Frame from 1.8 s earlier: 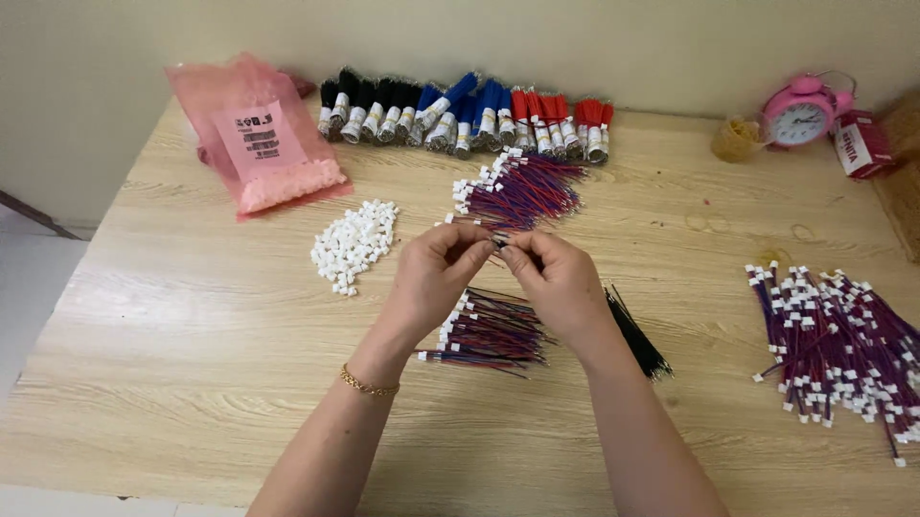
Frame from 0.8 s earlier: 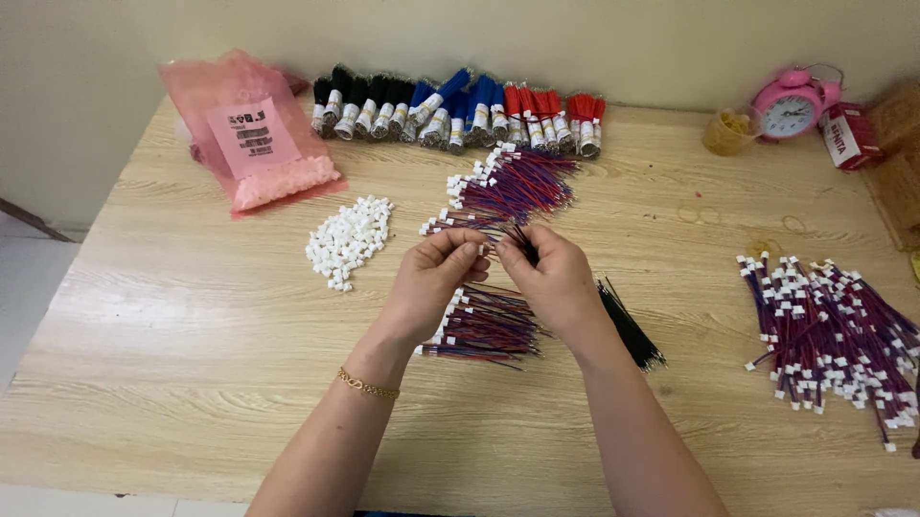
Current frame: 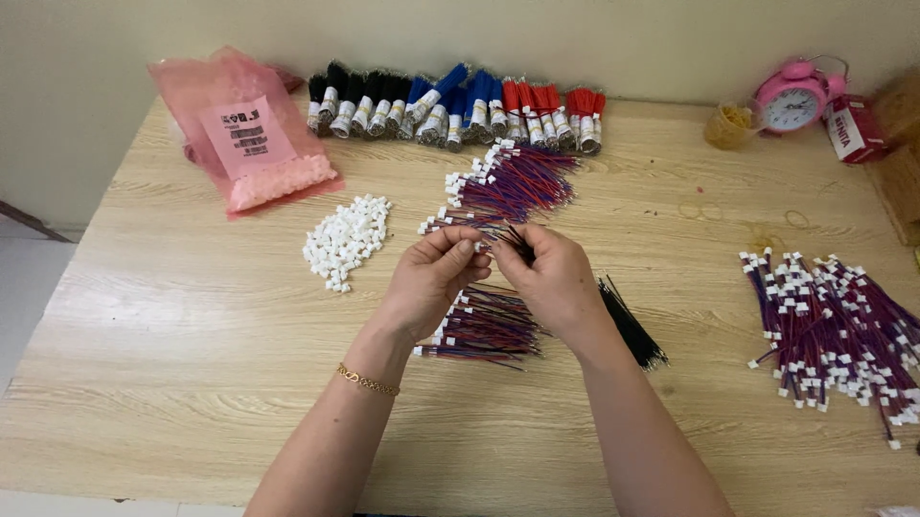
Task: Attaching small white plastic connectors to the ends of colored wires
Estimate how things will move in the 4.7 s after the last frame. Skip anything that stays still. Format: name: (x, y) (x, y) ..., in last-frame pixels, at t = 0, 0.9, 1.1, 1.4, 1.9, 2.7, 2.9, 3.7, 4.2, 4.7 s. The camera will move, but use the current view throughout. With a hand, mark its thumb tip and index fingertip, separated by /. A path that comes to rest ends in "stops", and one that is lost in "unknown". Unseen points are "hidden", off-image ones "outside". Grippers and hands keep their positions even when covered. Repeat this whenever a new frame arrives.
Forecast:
bunch of black wires: (520, 246) (506, 244) (518, 224) (517, 226) (521, 228) (516, 234) (512, 236) (519, 248) stops
red and blue wires with white connector: (482, 248) (494, 272) (494, 272) (494, 272) (494, 272) (494, 272) (494, 272) (494, 272) hidden hidden
red and blue wires with white connector: hidden hidden hidden hidden (473, 228) (455, 218) (436, 209) (484, 252) (490, 255) (482, 253)
left hand: (469, 243)/(479, 236) (434, 232)/(437, 221) (454, 240)/(451, 230) (457, 231)/(452, 222) (460, 221)/(454, 216) (450, 216)/(442, 211) (445, 206)/(440, 199) (476, 248)/(482, 245) (478, 247)/(484, 243) (468, 247)/(480, 238)
right hand: (497, 248)/(497, 250) (501, 259)/(509, 274) (514, 231)/(515, 244) (518, 231)/(514, 243) (521, 232)/(517, 245) (517, 237)/(515, 241) (513, 246)/(511, 244) (492, 250)/(491, 247) (497, 255)/(501, 252) (499, 260)/(497, 254)

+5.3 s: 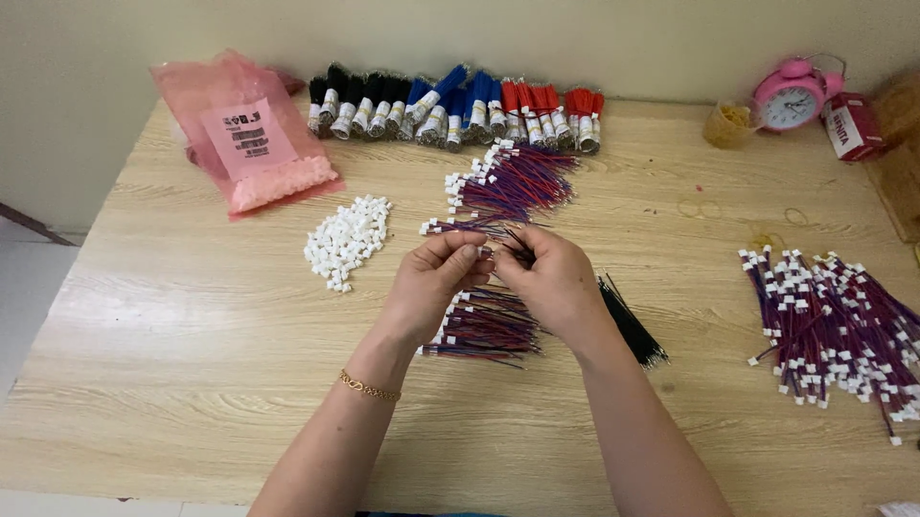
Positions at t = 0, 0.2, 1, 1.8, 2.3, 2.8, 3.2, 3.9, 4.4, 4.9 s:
bunch of black wires: (519, 250) (518, 251) (539, 208) (527, 229) (523, 247) (519, 249) (517, 250) (511, 248) (514, 254) (504, 269)
red and blue wires with white connector: (484, 254) (487, 255) (497, 273) (497, 273) (497, 273) hidden hidden hidden hidden hidden
red and blue wires with white connector: hidden hidden (446, 224) (445, 203) (480, 246) (479, 248) (480, 250) (483, 254) (486, 255) (475, 267)
left hand: (472, 248)/(482, 238) (476, 250)/(485, 241) (438, 228)/(441, 217) (448, 214)/(443, 200) (475, 245)/(478, 234) (468, 245)/(475, 234) (472, 247)/(478, 237) (476, 252)/(480, 242) (476, 250)/(481, 244) (467, 260)/(471, 253)
right hand: (497, 257)/(500, 255) (496, 256)/(502, 255) (534, 215)/(528, 228) (516, 235)/(512, 235) (494, 251)/(500, 249) (493, 250)/(494, 253) (495, 254)/(498, 260) (497, 250)/(506, 260) (498, 252)/(506, 263) (489, 270)/(496, 280)

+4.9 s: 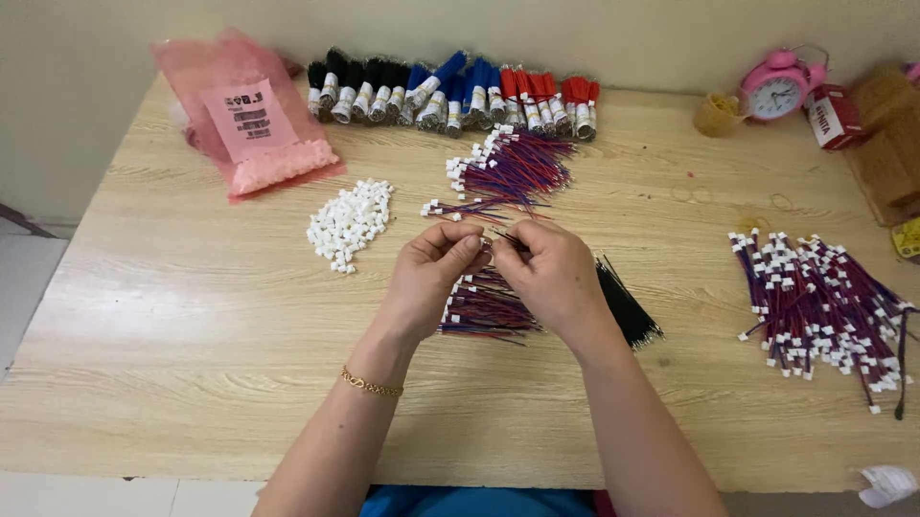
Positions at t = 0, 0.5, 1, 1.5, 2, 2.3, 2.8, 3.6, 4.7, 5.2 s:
bunch of black wires: (515, 243) (518, 260) (526, 265) (589, 178) (557, 196) (563, 198) (572, 196) (566, 191) (552, 232) (545, 241)
red and blue wires with white connector: (484, 243) (484, 257) (495, 258) (495, 267) hidden hidden hidden hidden hidden hidden
red and blue wires with white connector: hidden hidden hidden hidden hidden hidden hidden (496, 153) (515, 233) (500, 242)
left hand: (476, 236)/(479, 230) (472, 254)/(476, 243) (484, 253)/(486, 244) (461, 268)/(462, 260) (482, 203)/(482, 196) (484, 205)/(481, 199) (477, 189)/(476, 184) (488, 169)/(485, 162) (505, 228)/(510, 226) (486, 229)/(498, 228)
right hand: (500, 243)/(506, 254) (497, 260)/(504, 267) (504, 264)/(507, 270) (584, 183)/(561, 198) (560, 200)/(553, 208) (564, 203)/(559, 202) (574, 200)/(566, 200) (567, 197)/(561, 193) (529, 239)/(526, 235) (519, 246)/(524, 247)

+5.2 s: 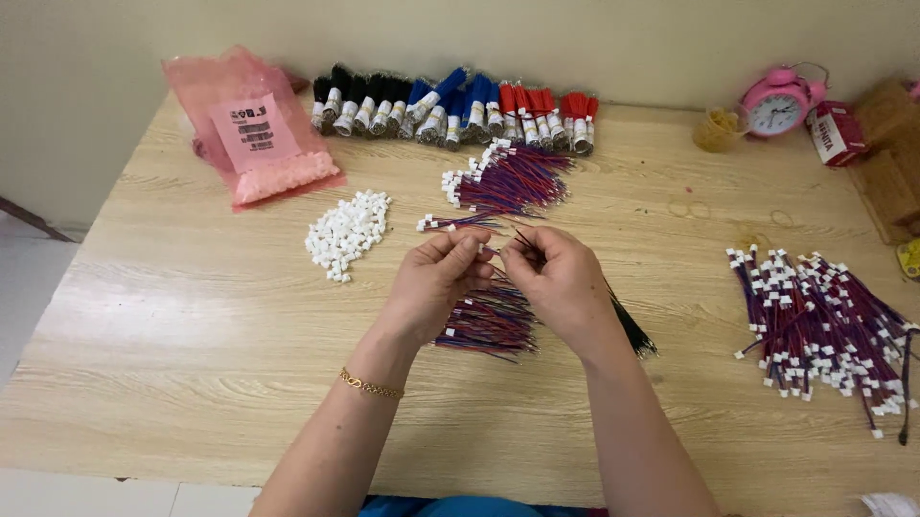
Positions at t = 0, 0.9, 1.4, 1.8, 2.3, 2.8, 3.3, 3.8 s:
bunch of black wires: (529, 251) (522, 246) (512, 251) (499, 254) (513, 235) (508, 241) (525, 241) (521, 241)
red and blue wires with white connector: hidden hidden hidden (458, 222) (453, 206) (488, 233) (492, 241) (486, 243)
left hand: (473, 239)/(486, 238) (478, 239)/(489, 238) (483, 250)/(492, 251) (439, 223)/(436, 206) (431, 217)/(431, 209) (484, 236)/(486, 228) (483, 238)/(489, 236) (475, 238)/(485, 231)
right hand: (503, 255)/(509, 256) (500, 249)/(506, 257) (494, 253)/(501, 262) (500, 265)/(502, 273) (510, 238)/(508, 244) (499, 244)/(494, 245) (500, 243)/(498, 246) (496, 246)/(494, 252)

